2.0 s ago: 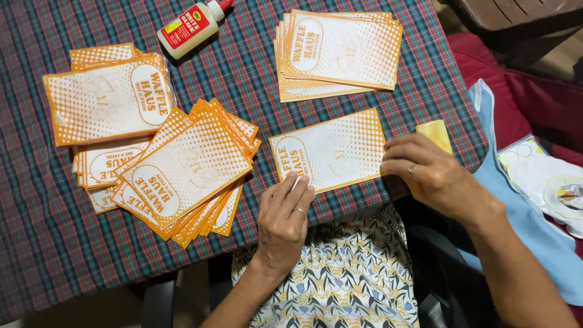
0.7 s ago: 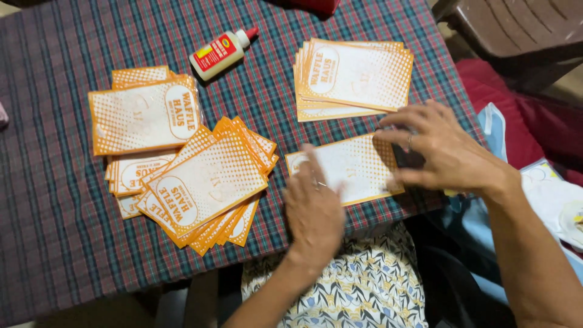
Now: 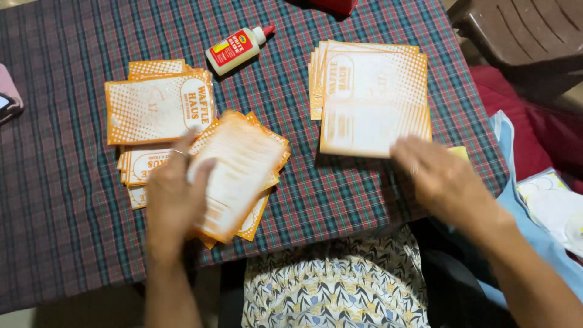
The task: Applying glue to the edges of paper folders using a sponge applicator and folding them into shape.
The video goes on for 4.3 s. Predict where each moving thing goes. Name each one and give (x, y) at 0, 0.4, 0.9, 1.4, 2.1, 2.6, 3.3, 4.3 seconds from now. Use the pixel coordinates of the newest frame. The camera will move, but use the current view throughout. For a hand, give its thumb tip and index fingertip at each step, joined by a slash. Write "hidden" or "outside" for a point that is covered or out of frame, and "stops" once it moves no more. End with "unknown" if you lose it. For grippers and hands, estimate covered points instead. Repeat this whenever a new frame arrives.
yellow glue bottle with blue tip: (458, 157) (458, 157) (458, 157) (458, 157) (455, 163) (484, 152) (449, 128) (421, 189)
orange and white Waffle Haus paper folder: (233, 175) (215, 177) stops
orange and white Waffle Haus paper folder: (375, 130) (375, 161) (376, 157) (378, 159) (369, 158) (362, 159) stops
left hand: (210, 162)/(196, 129) (351, 192)/(352, 172) (352, 180)/(355, 178) (359, 158)/(346, 158) (384, 180)/(379, 189) (395, 171)/(384, 144) (402, 181)/(377, 175) (375, 158)/(363, 157)
right hand: (425, 164)/(396, 148) (430, 190)/(407, 173) (456, 189)/(450, 174) (440, 186)/(409, 174) (447, 175)/(468, 141) (473, 158)/(500, 142) (437, 129)/(456, 120) (410, 192)/(421, 180)

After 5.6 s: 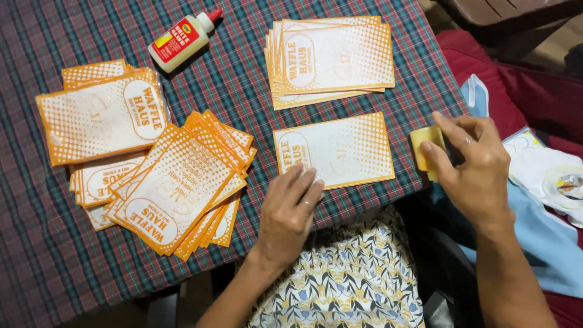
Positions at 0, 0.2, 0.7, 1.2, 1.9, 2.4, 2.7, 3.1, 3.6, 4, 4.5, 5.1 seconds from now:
orange and white Waffle Haus paper folder: (333, 153) (332, 153) (332, 152) (331, 150) (328, 153) (332, 154) (332, 156) (346, 212) (171, 180) (167, 190) stops
orange and white Waffle Haus paper folder: (338, 57) (338, 57) (338, 57) (338, 57) (338, 57) (338, 57) (338, 57) (334, 58) (332, 141) (326, 151) (330, 146) (331, 152)
left hand: (318, 190)/(323, 182) (307, 196)/(317, 182) (308, 193)/(318, 184) (314, 191)/(316, 184) (369, 152)/(368, 129) (295, 150)/(276, 130) (335, 160)/(275, 129) (334, 223)/(353, 188) (165, 175)/(135, 143) (328, 184)/(323, 171) (326, 174)/(314, 174) (366, 199)/(367, 197)
right hand: (429, 142)/(434, 119) (387, 188)/(377, 176) (383, 186)/(377, 174) (384, 173)/(372, 173) (387, 180)/(370, 120) (386, 181)/(372, 118) (383, 185)/(370, 119) (365, 101)/(349, 61) (380, 173)/(351, 160) (375, 172)/(365, 163) (433, 163)/(412, 159) (395, 173)/(364, 155)

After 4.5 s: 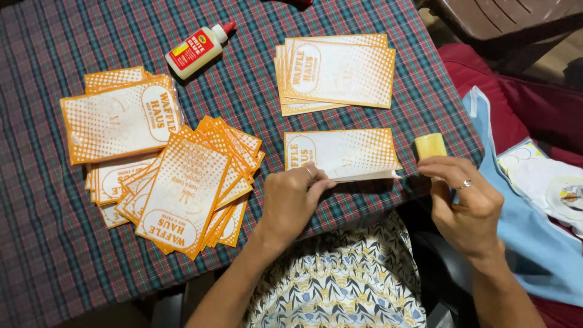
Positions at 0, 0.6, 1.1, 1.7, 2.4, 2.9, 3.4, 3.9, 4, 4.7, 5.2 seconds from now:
yellow glue bottle with blue tip: (432, 149) (432, 149) (429, 158) (432, 150) (431, 155) (428, 181) (345, 195) (398, 188) (450, 174) (434, 145) (434, 145)
left hand: (336, 183)/(324, 183) (377, 208)/(377, 206) (350, 176)/(357, 191) (377, 170)/(361, 139) (380, 179)/(352, 159) (364, 168)/(345, 162) (351, 153)/(352, 151) (359, 170)/(364, 166) (360, 204)/(362, 200) (317, 197)/(327, 188) (313, 197)/(326, 190)
right hand: (442, 174)/(421, 170) (404, 183)/(374, 165) (420, 169)/(439, 129) (425, 153)/(440, 143) (424, 161)/(436, 152) (420, 189)/(435, 173) (342, 198)/(347, 184) (410, 185)/(416, 177) (464, 173)/(481, 150) (422, 177)/(411, 173) (392, 199)/(386, 190)

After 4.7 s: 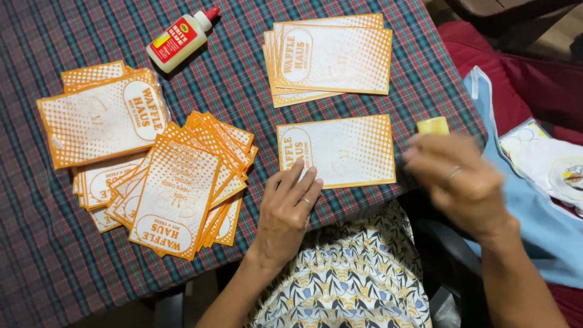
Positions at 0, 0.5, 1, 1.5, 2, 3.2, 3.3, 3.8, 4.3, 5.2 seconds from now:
orange and white Waffle Haus paper folder: (336, 152) (334, 153) (333, 152) (333, 151) (330, 153) (341, 178) (345, 195) (176, 178) stops
orange and white Waffle Haus paper folder: (334, 59) (334, 59) (334, 59) (334, 59) (334, 59) (326, 56) (326, 58) (326, 147) stops
left hand: (310, 189)/(320, 180) (307, 189)/(320, 182) (310, 189)/(319, 185) (311, 191)/(317, 183) (383, 156)/(374, 126) (348, 219)/(343, 167) (325, 220)/(345, 192) (167, 161)/(147, 134) (316, 178)/(321, 168) (388, 200)/(372, 199)
right hand: (419, 164)/(407, 161) (388, 188)/(382, 179) (385, 189)/(379, 181) (391, 180)/(377, 134) (388, 181)/(374, 123) (356, 100)/(346, 62) (364, 89)/(350, 89) (365, 185)/(339, 170) (406, 173)/(396, 151) (386, 179)/(367, 149)

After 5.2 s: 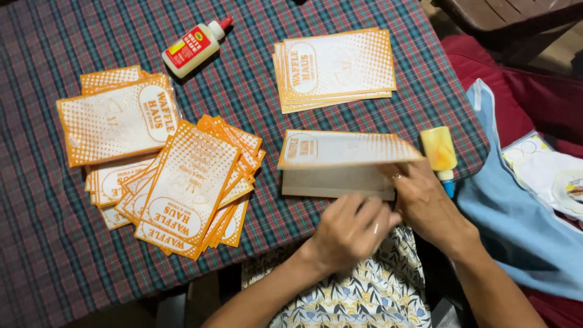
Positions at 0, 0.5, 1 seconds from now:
yellow glue bottle with blue tip: (439, 152) (439, 151) (445, 135)
orange and white Waffle Haus paper folder: (342, 163) (338, 158) (336, 147)
left hand: (402, 215)/(386, 213) (354, 177)/(363, 167) (374, 159)/(364, 136)
right hand: (397, 193)/(380, 163) (422, 159)/(438, 128) (434, 140)/(456, 124)

